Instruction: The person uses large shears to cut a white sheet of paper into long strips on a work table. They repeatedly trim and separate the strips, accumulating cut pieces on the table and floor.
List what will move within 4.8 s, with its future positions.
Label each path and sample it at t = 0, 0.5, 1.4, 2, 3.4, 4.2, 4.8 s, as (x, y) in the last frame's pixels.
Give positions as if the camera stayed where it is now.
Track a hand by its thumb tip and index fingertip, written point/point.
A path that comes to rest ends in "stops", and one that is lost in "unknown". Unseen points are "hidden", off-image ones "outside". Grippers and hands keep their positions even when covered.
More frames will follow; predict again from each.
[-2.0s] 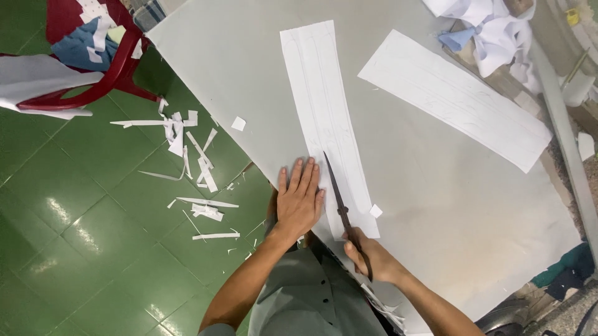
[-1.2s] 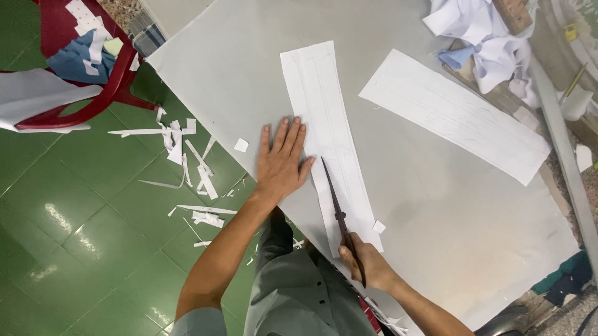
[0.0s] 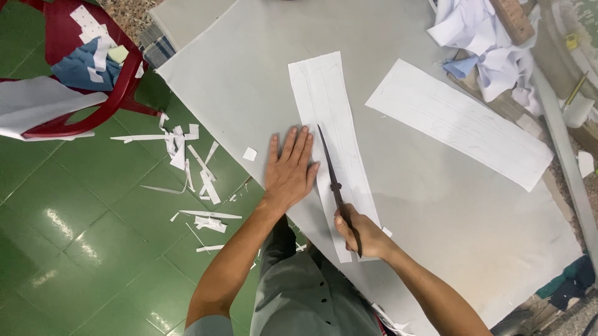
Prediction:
large dark metal shears: (336, 189) (333, 182) (332, 172) (329, 164) (324, 143) (327, 141) (327, 124)
left hand: (319, 164)/(312, 135) (319, 163)/(313, 134) (303, 111)/(297, 81) (305, 112)/(298, 82) (303, 112)/(298, 84) (306, 112)/(298, 83) (308, 113)/(298, 82)
right hand: (334, 214)/(335, 221) (329, 203)/(333, 216) (330, 194)/(333, 207) (326, 186)/(328, 200) (323, 165)/(324, 178) (327, 160)/(333, 177) (327, 147)/(334, 165)

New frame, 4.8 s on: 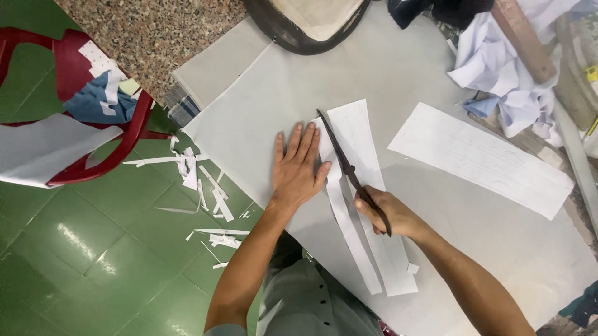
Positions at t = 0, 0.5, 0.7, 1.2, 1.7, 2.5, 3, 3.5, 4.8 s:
large dark metal shears: (349, 171) (457, 193) (524, 236) (590, 302) outside outside outside outside outside
narrow white paper strip: (340, 207) (368, 218) (402, 262) (432, 272) (462, 333) outside outside outside outside
left hand: (331, 162)/(319, 130) (374, 205)/(372, 162) (421, 295)/(431, 230) (460, 298)/(461, 284) outside/(556, 312) outside outside outside outside
right hand: (352, 197)/(358, 209) (412, 239)/(424, 219) (448, 283)/(469, 257) (496, 324)/(526, 311) outside outside outside outside outside

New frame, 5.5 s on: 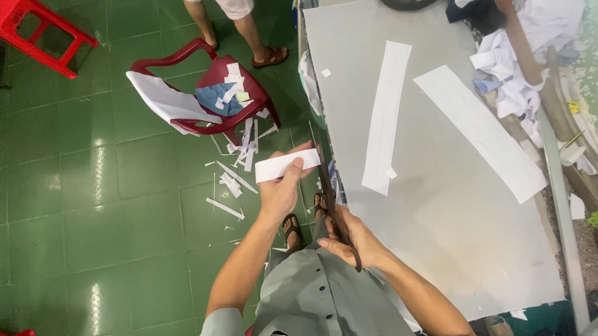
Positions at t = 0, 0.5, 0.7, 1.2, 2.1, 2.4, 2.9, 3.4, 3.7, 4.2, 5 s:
large dark metal shears: (330, 196) (329, 197) (327, 197) (327, 197) (328, 198) (327, 197) (328, 197) (331, 197) (335, 197) (343, 198) (368, 198)
narrow white paper strip: (287, 165) (286, 168) (284, 169) (284, 171) (283, 170) (282, 170) (279, 169) (281, 167) (284, 167) (290, 164) (319, 154)
left hand: (301, 159)/(297, 163) (301, 163)/(297, 167) (299, 164)/(294, 170) (302, 163)/(296, 169) (301, 166)/(295, 169) (298, 165)/(293, 170) (297, 166)/(291, 171) (301, 166)/(292, 171) (307, 165)/(298, 170) (311, 169)/(303, 175) (338, 162)/(330, 166)
right hand: (317, 241)/(326, 230) (318, 237)/(330, 231) (318, 235)/(328, 228) (319, 237)/(326, 224) (322, 234)/(326, 224) (323, 233)/(326, 223) (324, 232)/(328, 223) (328, 232)/(331, 224) (333, 232)/(337, 224) (342, 232)/(345, 224) (366, 230)/(368, 223)

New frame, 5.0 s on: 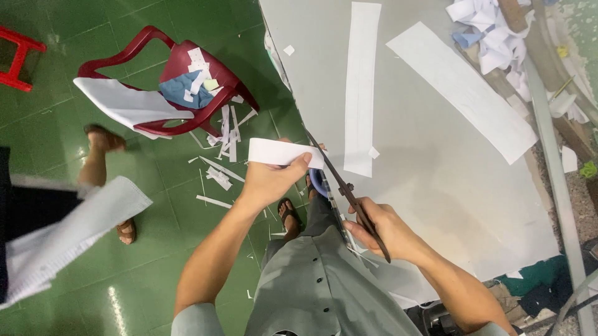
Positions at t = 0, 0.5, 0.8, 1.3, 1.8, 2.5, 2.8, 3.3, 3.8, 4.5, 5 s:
large dark metal shears: (347, 190) (347, 191) (347, 191) (347, 191) (349, 191) (350, 189) (350, 190) (361, 164) (347, 159) (327, 143) (303, 198)
narrow white paper strip: (285, 153) (283, 152) (280, 153) (277, 152) (279, 150) (279, 147) (278, 148) (282, 158) (267, 187) (292, 211) (220, 188)
left hand: (307, 159)/(299, 165) (306, 158)/(298, 165) (302, 162)/(295, 166) (303, 162)/(295, 168) (300, 162)/(296, 165) (297, 163)/(294, 163) (297, 165)/(293, 165) (304, 169)/(307, 165) (199, 158)/(212, 151) (297, 222)/(280, 188) (211, 183)/(215, 188)
right hand: (349, 225)/(350, 217) (353, 228)/(352, 220) (352, 227)/(352, 219) (356, 223)/(355, 218) (359, 222)/(358, 217) (362, 220)/(361, 214) (362, 221)/(361, 215) (353, 205)/(358, 192) (336, 206)/(343, 189) (296, 208)/(310, 180) (316, 247)/(310, 218)

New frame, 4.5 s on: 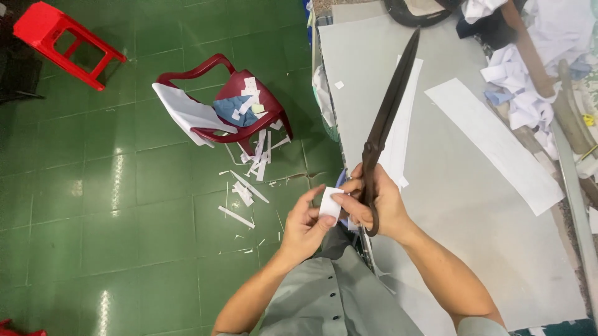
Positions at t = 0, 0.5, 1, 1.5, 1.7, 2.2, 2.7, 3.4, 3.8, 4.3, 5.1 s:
large dark metal shears: (373, 148) (341, 197) (334, 207) (363, 160) (345, 161) (330, 204) (325, 207) (324, 206) stops
narrow white paper strip: (331, 205) (277, 171) (292, 177) (318, 194) (319, 192) (305, 185) (301, 180) (298, 172) (300, 174) (297, 172) (304, 179)
left hand: (332, 217)/(321, 186) (271, 165)/(273, 170) (289, 176)/(285, 181) (315, 189)/(313, 190) (315, 185)/(314, 188) (293, 167)/(295, 180) (286, 162)/(288, 170) (288, 164)/(290, 169) (285, 166)/(288, 170) (289, 161)/(292, 166) (297, 171)/(298, 181)
right hand: (336, 201)/(352, 178) (348, 240)/(343, 218) (345, 246)/(353, 241) (341, 202)/(349, 183) (328, 211)/(329, 175) (320, 243)/(325, 231) (319, 252)/(323, 233) (319, 246)/(324, 231) (320, 243)/(325, 231) (321, 244)/(329, 236) (319, 254)/(316, 226)

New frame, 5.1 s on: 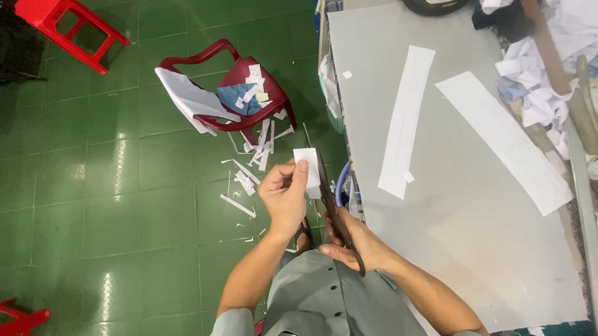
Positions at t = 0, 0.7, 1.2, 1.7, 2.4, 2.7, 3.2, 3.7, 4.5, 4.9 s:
right hand: (322, 247)/(320, 219) (322, 240)/(326, 223) (321, 239)/(326, 224) (323, 238)/(328, 225) (323, 241)/(324, 220) (323, 233)/(327, 216) (325, 238)/(327, 220) (324, 234)/(327, 221) (329, 230)/(333, 220) (330, 233)/(337, 225)

